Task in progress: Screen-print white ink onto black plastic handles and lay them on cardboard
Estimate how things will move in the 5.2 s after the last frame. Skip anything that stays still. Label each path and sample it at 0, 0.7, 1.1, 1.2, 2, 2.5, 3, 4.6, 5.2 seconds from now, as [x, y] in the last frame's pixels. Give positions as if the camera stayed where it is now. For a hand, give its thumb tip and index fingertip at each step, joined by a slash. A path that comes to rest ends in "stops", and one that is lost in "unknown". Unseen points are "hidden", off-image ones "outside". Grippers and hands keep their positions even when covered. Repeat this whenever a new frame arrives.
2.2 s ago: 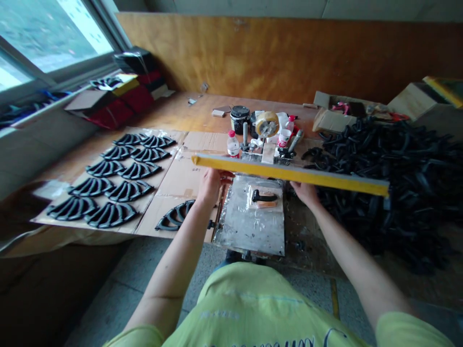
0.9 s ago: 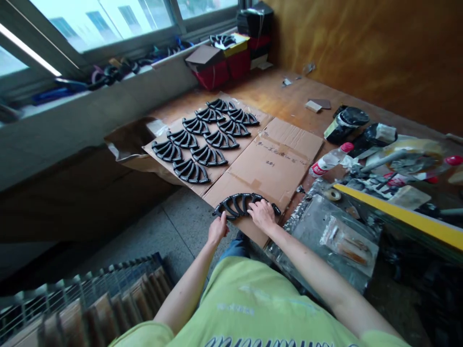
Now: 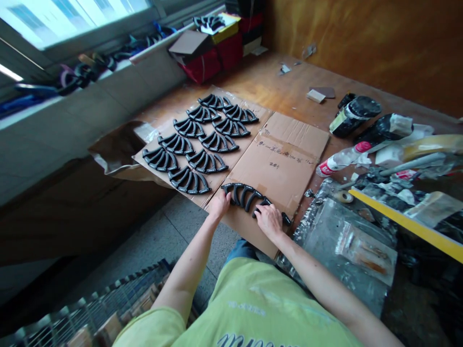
fan-shaped bunch of black handles: [246, 197] [249, 190] [249, 190] [249, 189] [250, 188] [249, 188] [248, 188] [274, 118] [274, 118]
black plastic handle: [227, 192] [230, 183] [230, 183] [230, 182] [230, 182] [230, 183] [229, 183] hidden hidden
left hand: [230, 193]/[226, 197] [233, 186]/[228, 186] [233, 187]/[227, 187] [232, 186]/[226, 187] [252, 199]/[248, 197] [251, 199]/[248, 197] [254, 206]/[249, 193] [279, 142]/[275, 131] [270, 187]/[263, 179]
right hand: [256, 212]/[256, 208] [256, 209]/[255, 203] [257, 209]/[256, 205] [257, 208]/[256, 205] [257, 207]/[256, 204] [257, 209]/[255, 205] [258, 209]/[255, 202] [295, 228]/[290, 218] [438, 338]/[424, 322]

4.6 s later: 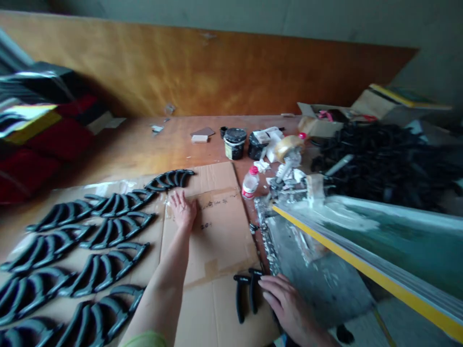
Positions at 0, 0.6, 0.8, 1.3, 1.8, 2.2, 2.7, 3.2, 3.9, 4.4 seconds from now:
yellow-edged screen printing frame: [383, 241] [383, 241] [383, 241] [383, 241] [383, 241] [383, 241] [410, 230] [380, 253] [352, 275] [403, 297]
small wooden squeegee: [315, 188] [315, 188] [315, 188] [315, 188] [315, 188] [315, 188] [315, 188] [315, 188] [352, 253] [360, 213]
black plastic handle: hidden hidden hidden [372, 227] [380, 229] [351, 256] [355, 258] hidden hidden hidden
left hand: [194, 201]/[182, 193] [215, 267]/[202, 262] [267, 296]/[251, 289] [288, 304]/[274, 296] [284, 281]/[275, 271] [295, 274]/[288, 265] [327, 251]/[323, 243] unknown
right hand: [267, 292]/[257, 284] [384, 257]/[373, 253] [363, 229]/[354, 225] [367, 229]/[357, 221] [369, 230]/[358, 221] [333, 245]/[326, 244] [326, 254]/[316, 241] [346, 212]/[342, 195] [340, 251]/[338, 253] [333, 200]/[329, 185]

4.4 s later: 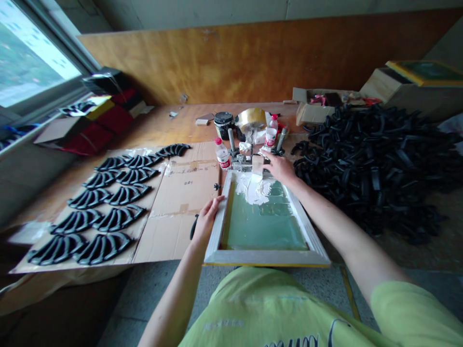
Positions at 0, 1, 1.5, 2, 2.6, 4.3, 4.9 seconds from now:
yellow-edged screen printing frame: [262, 216] [267, 170] [267, 170] [265, 208] [258, 215] [267, 169] [271, 168]
small wooden squeegee: [258, 165] [261, 158] [261, 158] [261, 158] [251, 201] [255, 153] [255, 153]
black plastic handle: hidden [304, 199] [260, 198] hidden hidden hidden hidden
black plastic handle: hidden hidden hidden hidden hidden [307, 208] [257, 199]
right hand: [267, 165]/[265, 153] [303, 213]/[302, 203] [266, 201]/[262, 198] [289, 183]/[283, 178] [260, 201]/[256, 203] [311, 205]/[301, 203] [260, 204]/[255, 200]

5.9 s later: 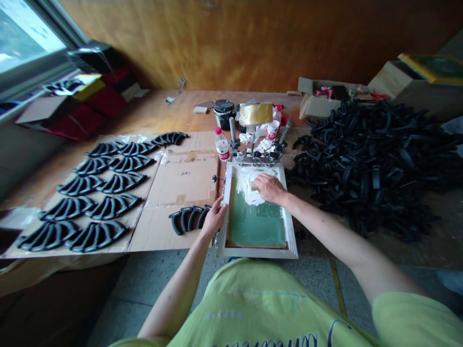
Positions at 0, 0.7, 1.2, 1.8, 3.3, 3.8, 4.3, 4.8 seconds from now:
yellow-edged screen printing frame: [258, 208] [258, 209] [282, 160] [266, 173] [263, 200] [283, 172] [263, 208] [257, 208]
small wooden squeegee: [255, 185] [254, 193] [258, 151] [258, 151] [258, 151] [258, 151] [258, 151] [257, 173]
black plastic handle: hidden hidden [260, 194] [191, 217] [165, 227] stops
left hand: [227, 205]/[224, 197] [227, 204]/[225, 197] [206, 158]/[219, 162] [190, 214]/[197, 219] [207, 182]/[221, 182] [210, 166]/[219, 165] [216, 192]/[224, 193] [227, 206]/[223, 198]
right hand: [261, 187]/[257, 188] [256, 195]/[253, 191] [286, 169]/[286, 168] [291, 185]/[286, 183] unknown

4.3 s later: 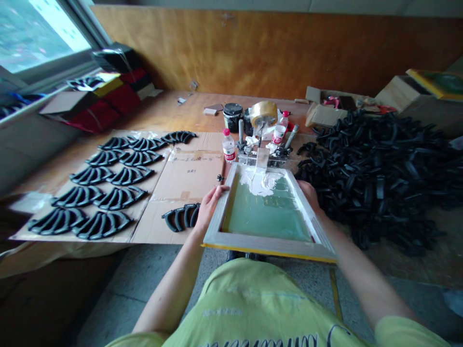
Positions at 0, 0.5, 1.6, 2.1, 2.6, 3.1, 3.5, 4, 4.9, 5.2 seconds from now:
yellow-edged screen printing frame: [265, 210] [260, 210] [263, 213] [290, 163] stops
small wooden squeegee: [262, 159] [263, 174] [265, 161] [267, 149] stops
fan-shaped bunch of black handles: hidden hidden hidden hidden [188, 216] [188, 216] [184, 216] [177, 212] [173, 204] [175, 205]
black plastic handle: hidden hidden hidden [262, 195] [235, 207] [202, 212] [152, 232] [153, 220] [151, 208] [156, 209]
left hand: [222, 189]/[229, 190] [230, 205]/[226, 196] [222, 191]/[228, 190] [227, 174]/[233, 175] [237, 213]/[234, 217] [202, 217]/[202, 220] [155, 230]/[158, 238] [160, 221]/[161, 226] [180, 210]/[179, 207] [186, 214]/[179, 207]
right hand: [293, 180]/[290, 176] [263, 176]/[262, 174] [270, 162]/[268, 149] [270, 198]/[266, 193] [236, 230]/[235, 221] [205, 233]/[201, 223] [195, 222]/[193, 216] [181, 218]/[184, 213] [184, 210]/[184, 209] [187, 213]/[187, 209]

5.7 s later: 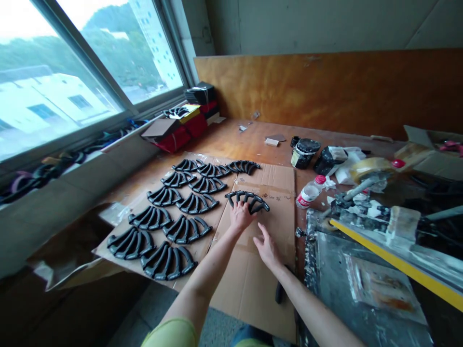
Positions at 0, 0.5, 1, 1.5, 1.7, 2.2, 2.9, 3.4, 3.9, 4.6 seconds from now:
yellow-edged screen printing frame: [409, 249] [409, 249] [409, 249] [409, 249] [409, 249] [375, 244] [366, 309] [355, 298] [358, 299] [402, 256]
small wooden squeegee: [402, 225] [402, 225] [402, 225] [402, 225] [402, 225] [402, 225] [402, 225] [400, 271] [432, 315] outside
fan-shaped bunch of black handles: [247, 200] [238, 178] [243, 181] stops
black plastic handle: hidden hidden hidden outside outside [441, 325] hidden hidden hidden outside
left hand: [256, 214]/[249, 207] [249, 184]/[241, 180] [260, 221]/[248, 207] [281, 274]/[258, 261] [301, 292]/[278, 275] [353, 265]/[336, 251] [365, 310]/[337, 280] [346, 300]/[323, 274] [350, 303]/[327, 276] [398, 267]/[386, 254]
right hand: [256, 238]/[257, 225] [270, 270]/[264, 255] [385, 305]/[372, 293] outside outside [396, 298]/[381, 288] [438, 267]/[438, 244] [402, 275]/[389, 266] [409, 306]/[398, 302] [460, 268]/[451, 259]

